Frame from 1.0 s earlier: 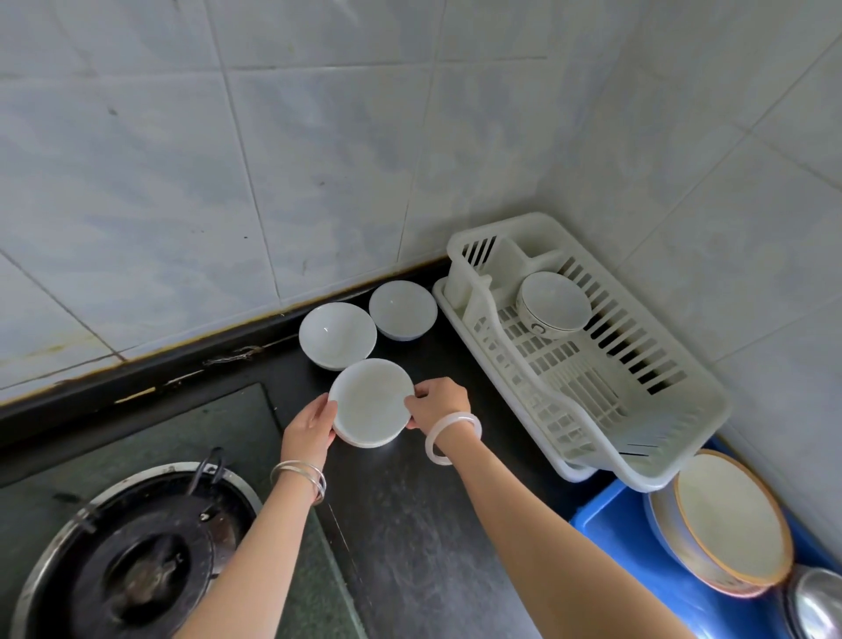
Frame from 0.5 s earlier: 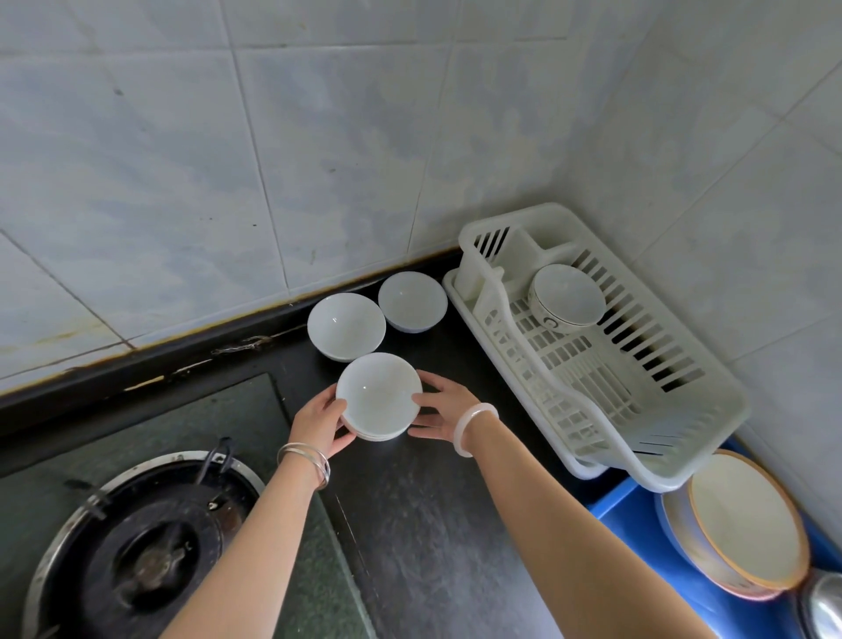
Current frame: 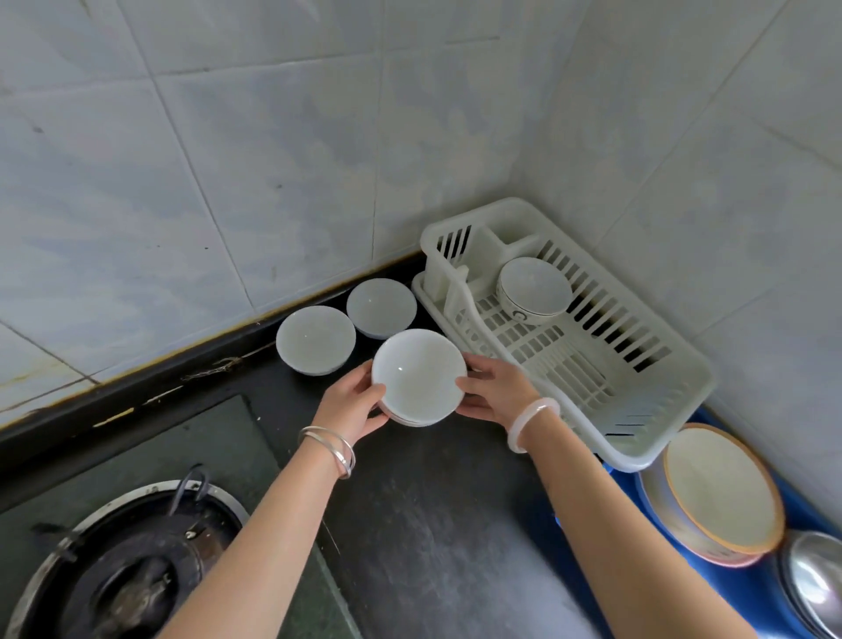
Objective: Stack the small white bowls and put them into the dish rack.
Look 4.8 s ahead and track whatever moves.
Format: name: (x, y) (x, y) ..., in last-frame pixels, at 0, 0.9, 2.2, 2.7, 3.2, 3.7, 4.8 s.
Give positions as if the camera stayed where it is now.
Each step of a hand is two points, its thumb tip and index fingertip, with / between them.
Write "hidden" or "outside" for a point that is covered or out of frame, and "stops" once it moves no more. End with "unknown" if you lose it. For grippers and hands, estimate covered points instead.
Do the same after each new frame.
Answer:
stack of small white bowls: (418, 378) (603, 362) stops
small white bowl: (316, 340) (316, 340) (316, 340) (316, 340) (320, 340) (318, 341) (338, 341)
small white bowl with blue trim: (382, 307) (382, 307) (382, 307) (382, 307) (384, 307) (366, 298) (335, 332)
left hand: (385, 387)/(388, 359) (567, 356)/(568, 350) (561, 333)/(565, 323) (349, 366)/(330, 336) (304, 369)/(278, 345) (295, 361)/(284, 339) (308, 350)/(303, 329)
right hand: (454, 381)/(451, 354) (638, 333)/(631, 360) (637, 343)/(629, 332) (433, 344)/(431, 335) (404, 324)/(412, 321) (396, 308)/(395, 299) (366, 337)/(368, 319)

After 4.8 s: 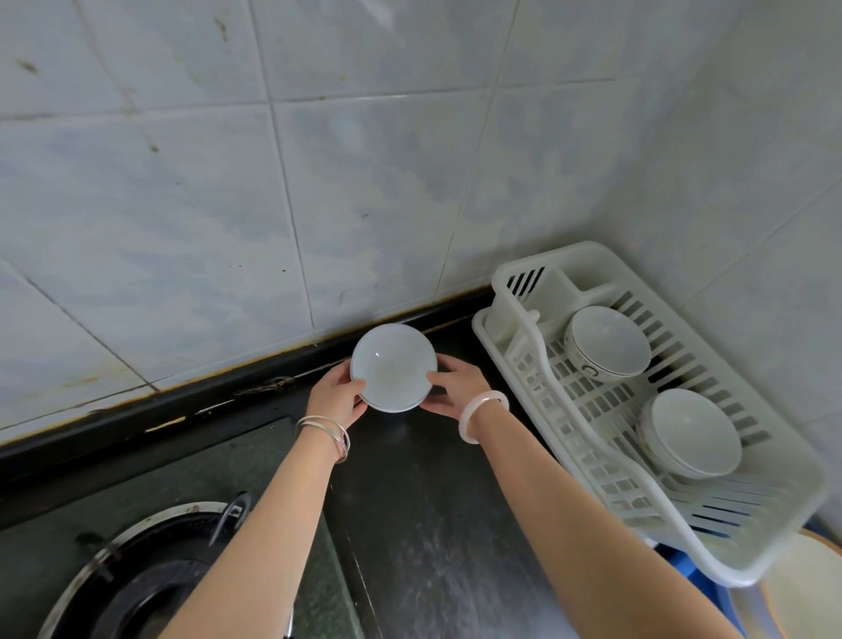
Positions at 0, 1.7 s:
small white bowl: (393, 374) (601, 412)
small white bowl with blue trim: (393, 366) (612, 406)
left hand: (364, 383)/(359, 358) (577, 380)/(568, 374)
right hand: (425, 376)/(427, 356) (631, 442)/(632, 431)

